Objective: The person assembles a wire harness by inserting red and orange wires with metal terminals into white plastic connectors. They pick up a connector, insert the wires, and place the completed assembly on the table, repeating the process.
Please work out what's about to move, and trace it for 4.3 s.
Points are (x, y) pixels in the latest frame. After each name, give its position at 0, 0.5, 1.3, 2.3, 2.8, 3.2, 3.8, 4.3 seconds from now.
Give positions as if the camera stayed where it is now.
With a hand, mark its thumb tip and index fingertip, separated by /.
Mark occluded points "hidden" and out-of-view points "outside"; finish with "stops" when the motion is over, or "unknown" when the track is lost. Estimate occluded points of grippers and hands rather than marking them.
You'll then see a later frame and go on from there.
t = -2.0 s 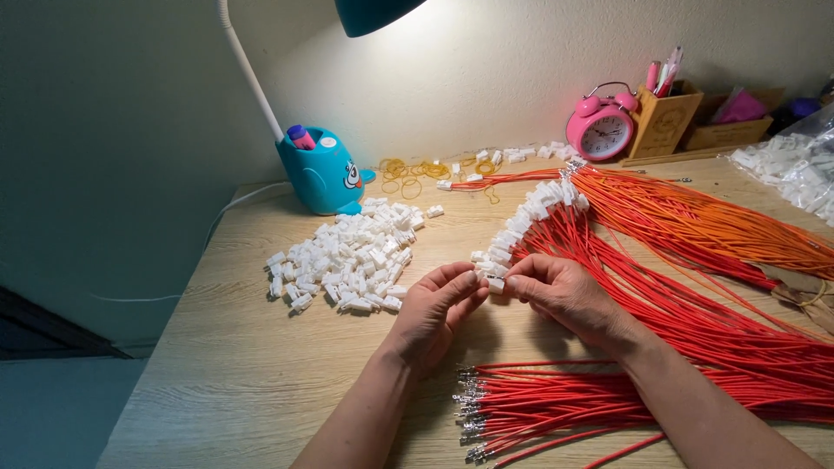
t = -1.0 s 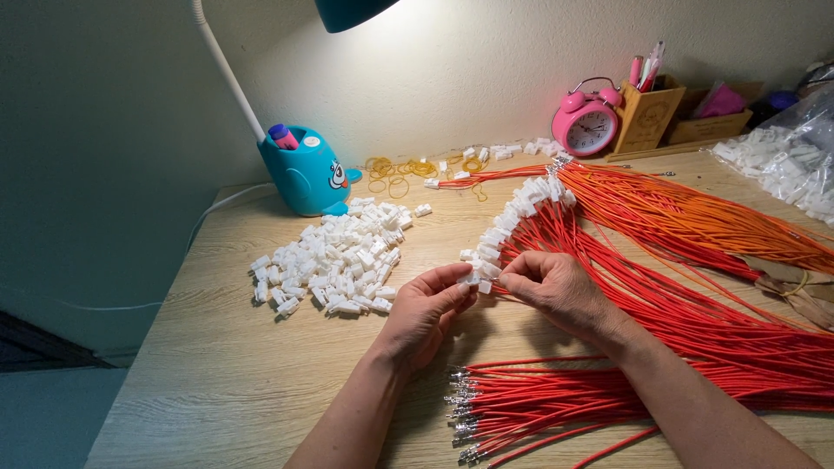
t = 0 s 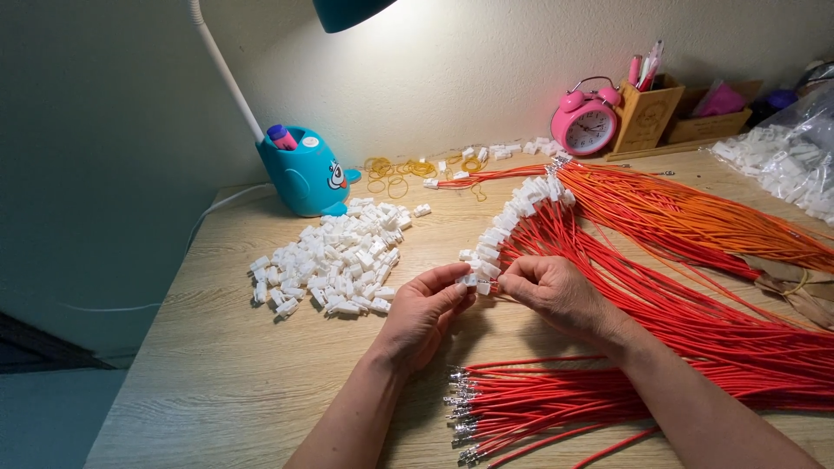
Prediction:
red wire with metal terminal: (633, 328) (634, 330) (638, 330) (652, 327) (638, 334) (638, 334) hidden hidden
small bunch of red wires: hidden hidden hidden hidden (667, 376) (684, 363) (649, 336) (648, 343)
left hand: (467, 285)/(469, 264) (472, 288)/(473, 268) (478, 292)/(479, 270) (443, 274)/(446, 252) (448, 275)/(452, 253) (450, 275)/(453, 256) (483, 282)/(480, 270) (485, 286)/(484, 278)
right hand: (501, 283)/(503, 294) (500, 291)/(506, 301) (493, 294)/(496, 304) (508, 279)/(504, 269) (506, 391)/(514, 364) (525, 351)/(533, 349) (507, 294)/(508, 301) (508, 294)/(507, 309)

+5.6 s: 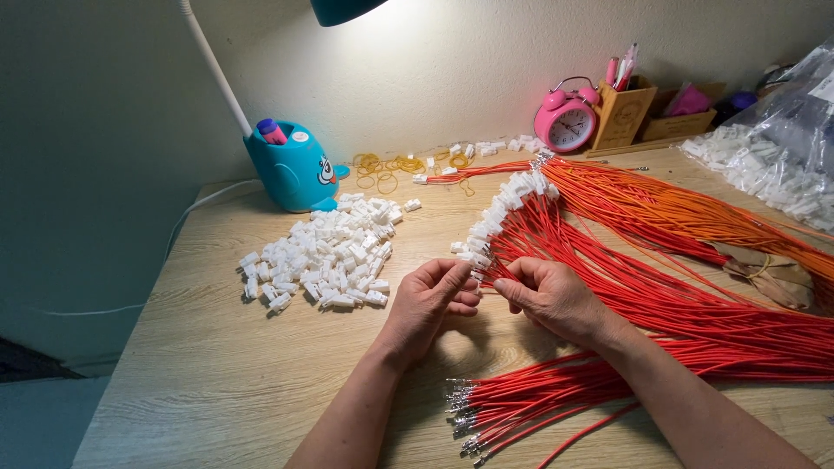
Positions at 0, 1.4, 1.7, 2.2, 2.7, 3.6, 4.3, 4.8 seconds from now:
left hand: (470, 264)/(473, 268) (475, 278)/(479, 279) (474, 280)/(479, 282) (475, 278)/(480, 279) (475, 280)/(477, 285) (409, 269)/(407, 267) (378, 288)/(384, 294) (374, 291)/(381, 299)

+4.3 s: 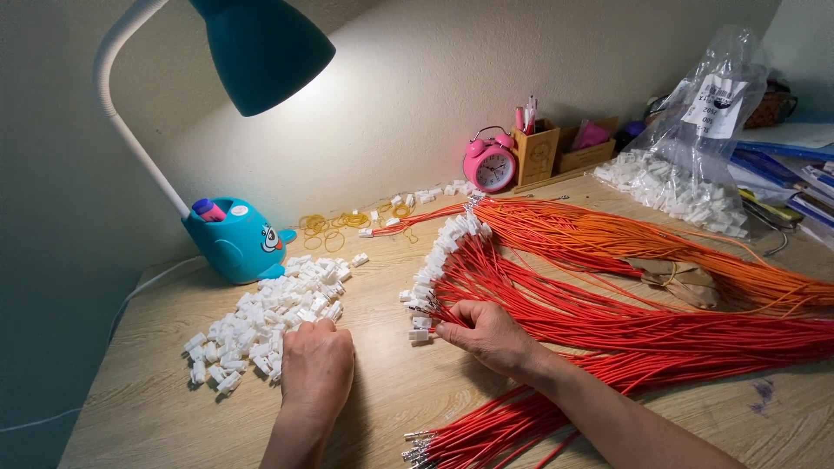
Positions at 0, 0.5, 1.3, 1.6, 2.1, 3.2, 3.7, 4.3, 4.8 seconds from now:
white plastic connector: hidden hidden hidden (335, 311) (399, 320) (408, 326) stops
left hand: (332, 351)/(339, 355) (328, 355)/(336, 362) (323, 357)/(333, 362) (342, 333)/(335, 344) (399, 316)/(398, 309) (409, 335)/(404, 311) (411, 333)/(408, 312) (415, 336)/(409, 312) (417, 338)/(412, 312)

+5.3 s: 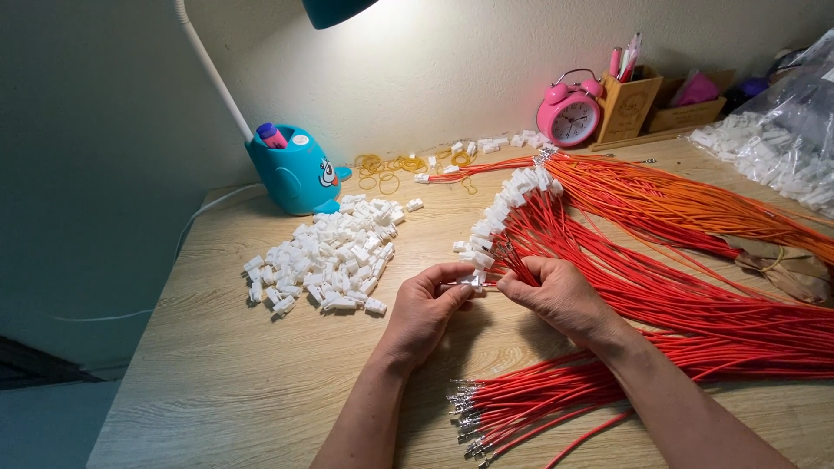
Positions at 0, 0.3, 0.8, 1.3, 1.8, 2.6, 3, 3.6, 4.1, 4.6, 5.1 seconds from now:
white plastic connector: (375, 306) (375, 306) (375, 306) (375, 306) (375, 306) (376, 306) (376, 306) (437, 264) (451, 269) (463, 270) (466, 272)
left hand: (476, 289)/(475, 265) (480, 291)/(481, 269) (484, 288)/(483, 264) (468, 270)/(465, 253) (473, 269)/(479, 266) (395, 251)/(397, 241) (369, 308)/(382, 294) (447, 268)/(443, 250) (444, 264)/(444, 260) (455, 264)/(453, 263) (465, 265)/(460, 265)
right hand: (494, 280)/(502, 286) (496, 286)/(500, 288) (495, 288)/(501, 295) (488, 278)/(491, 283) (495, 275)/(496, 278) (488, 300)/(491, 299) (488, 297)/(486, 300) (495, 286)/(494, 286) (499, 281)/(499, 281) (498, 286)/(499, 287) (496, 288)/(495, 285)

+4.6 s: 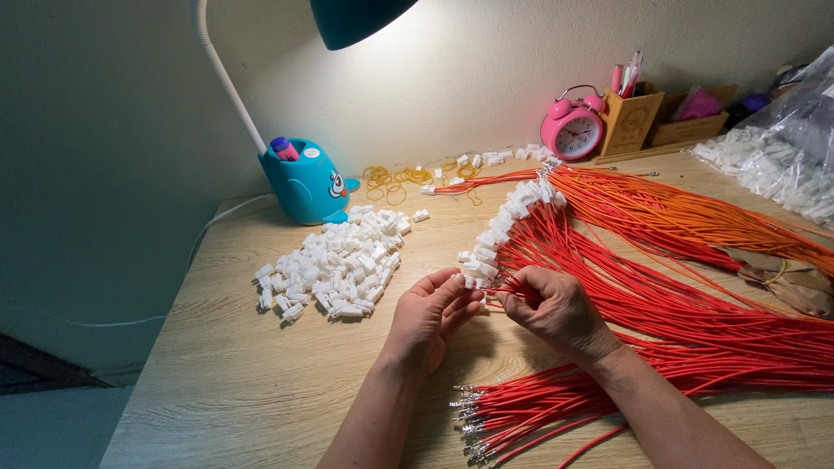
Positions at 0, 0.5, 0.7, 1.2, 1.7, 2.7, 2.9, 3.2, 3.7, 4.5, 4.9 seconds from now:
left hand: (461, 274)/(459, 273) (472, 275)/(466, 276) (471, 275)/(465, 275) (475, 277)/(468, 277) (485, 282)/(477, 281) (483, 278)/(482, 276) (483, 283)/(482, 278) (478, 284)/(473, 274) (384, 285)/(375, 278) (462, 301)/(457, 285) (480, 313)/(474, 288)
right hand: (504, 297)/(504, 297) (502, 299)/(500, 296) (501, 299)/(499, 295) (500, 292)/(506, 290) (498, 294)/(505, 296) (498, 291)/(497, 292) (501, 287)/(502, 290) (502, 295)/(503, 297) (495, 308)/(495, 312) (485, 298)/(482, 304) (506, 294)/(507, 297)

